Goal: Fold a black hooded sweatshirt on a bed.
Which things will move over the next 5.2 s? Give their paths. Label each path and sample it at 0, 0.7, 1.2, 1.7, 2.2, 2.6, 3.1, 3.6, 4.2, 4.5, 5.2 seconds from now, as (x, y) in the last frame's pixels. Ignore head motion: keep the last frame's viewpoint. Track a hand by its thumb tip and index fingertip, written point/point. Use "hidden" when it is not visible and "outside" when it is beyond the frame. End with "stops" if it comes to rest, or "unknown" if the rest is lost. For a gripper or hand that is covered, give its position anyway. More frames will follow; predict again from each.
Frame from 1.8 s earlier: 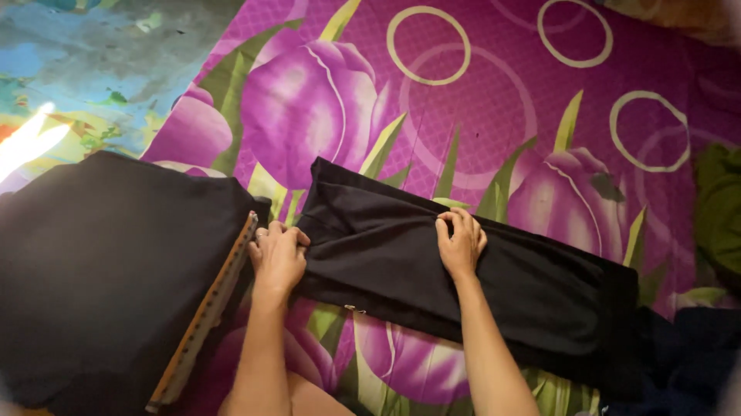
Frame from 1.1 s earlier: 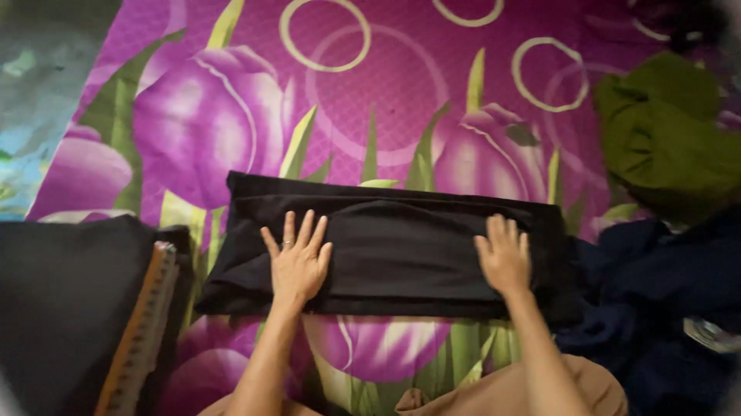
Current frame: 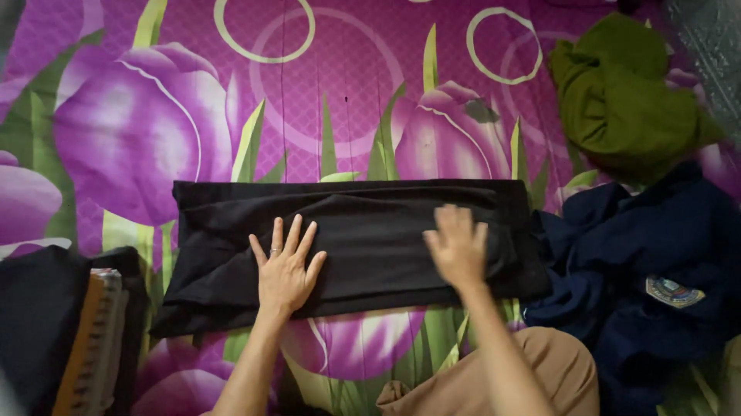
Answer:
black hooded sweatshirt: (353, 248) (333, 255) (359, 252) (352, 256) (325, 262) (294, 260) (290, 259) (284, 265) (331, 291) (358, 312) (344, 254)
left hand: (323, 255)/(311, 222) (495, 246)/(490, 233) (474, 211)/(478, 182) (469, 203)/(476, 184) (393, 180)/(397, 152) (243, 206)/(256, 211) (241, 239)/(217, 214) (398, 320)/(382, 306) (345, 402)/(345, 394) (296, 299)/(243, 311) (268, 234)/(243, 230)
right hand: (427, 235)/(441, 209) (514, 248)/(524, 244) (498, 249)/(513, 248) (487, 252)/(497, 234) (396, 249)/(419, 208) (247, 282)/(256, 236) (271, 259)/(275, 248) (366, 204)/(374, 198) (435, 296)/(435, 289) (376, 235)/(377, 220) (394, 183)/(393, 179)

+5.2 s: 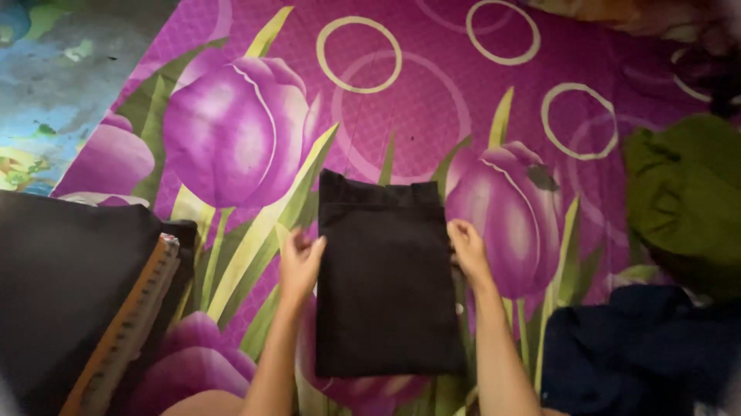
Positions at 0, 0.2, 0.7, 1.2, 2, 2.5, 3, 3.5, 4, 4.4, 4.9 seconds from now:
black hooded sweatshirt: (386, 280) (385, 276) (389, 295) (381, 314) (383, 312) (387, 301) (385, 309) (379, 314) (378, 317) stops
left hand: (323, 240)/(300, 231) (324, 323)/(310, 321) (322, 356)/(312, 343) (378, 351)/(357, 314) (346, 285)/(328, 255) (369, 244)/(354, 218) (360, 240)/(353, 215) (356, 305)/(346, 274) (355, 342)/(336, 306) (373, 382)/(364, 339) (385, 393)/(377, 349)
right hand: (451, 224)/(450, 221) (465, 309)/(457, 314) (455, 377)/(460, 386) (385, 361)/(397, 324) (423, 293)/(439, 268) (408, 245)/(420, 222) (423, 247)/(434, 224) (401, 308)/(416, 280) (422, 345)/(442, 316) (395, 389)/(410, 351) (396, 391)/(408, 355)

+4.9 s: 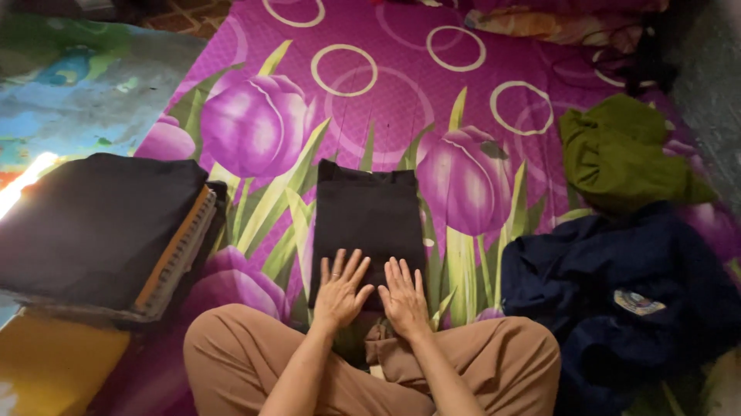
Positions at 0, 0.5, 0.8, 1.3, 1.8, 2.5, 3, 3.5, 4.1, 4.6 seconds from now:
black hooded sweatshirt: (368, 237) (368, 230) (367, 223) (370, 225) (369, 226) (368, 221) (365, 228) (364, 230) (368, 207) (365, 264)
left hand: (372, 286)/(365, 257) (364, 281)/(358, 255) (328, 259)/(306, 241) (368, 244)/(358, 221) (358, 205)/(349, 186) (363, 216)/(363, 215) (303, 228)/(315, 219) (315, 249)/(325, 220) (315, 208)/(311, 217) (311, 277)/(303, 281)
right hand: (381, 289)/(390, 264) (371, 281)/(378, 256) (398, 265)/(412, 245) (383, 238)/(393, 220) (388, 203)/(397, 187) (374, 215)/(372, 211) (429, 240)/(422, 229) (425, 251)/(406, 233) (425, 220)/(417, 215) (426, 278)/(423, 277)

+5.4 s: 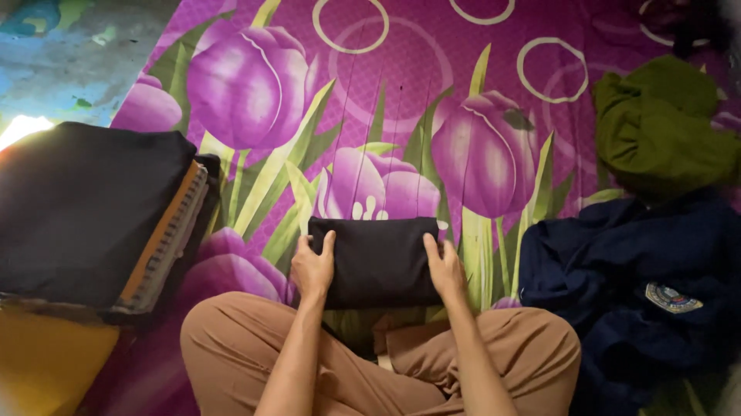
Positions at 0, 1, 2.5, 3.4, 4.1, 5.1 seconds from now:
black hooded sweatshirt: (376, 261) (390, 241) (384, 247) (388, 253) (398, 228) (384, 254)
left hand: (332, 231)/(313, 239) (342, 208)/(323, 210) (379, 234)/(374, 210) (328, 258)/(317, 259) (352, 259)/(363, 257) (352, 249)/(337, 230)
right hand: (428, 237)/(436, 243) (442, 214)/(461, 212) (395, 239)/(406, 216) (342, 297)/(332, 254) (377, 227)/(393, 197) (444, 259)/(446, 244)

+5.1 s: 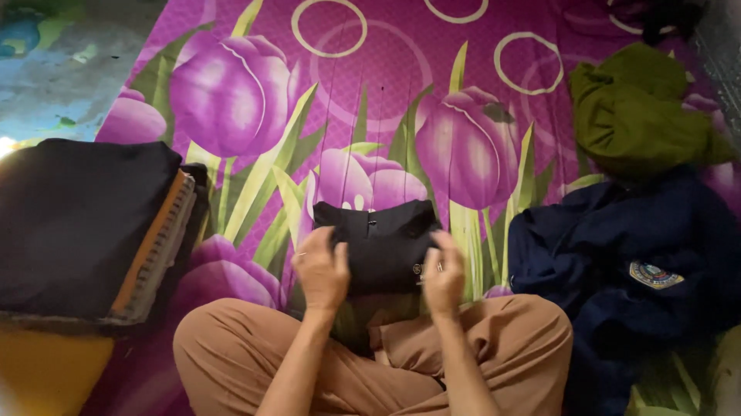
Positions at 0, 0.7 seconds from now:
left hand: (346, 244)/(331, 227) (368, 244)/(363, 220)
right hand: (435, 249)/(436, 234) (405, 239)/(419, 215)

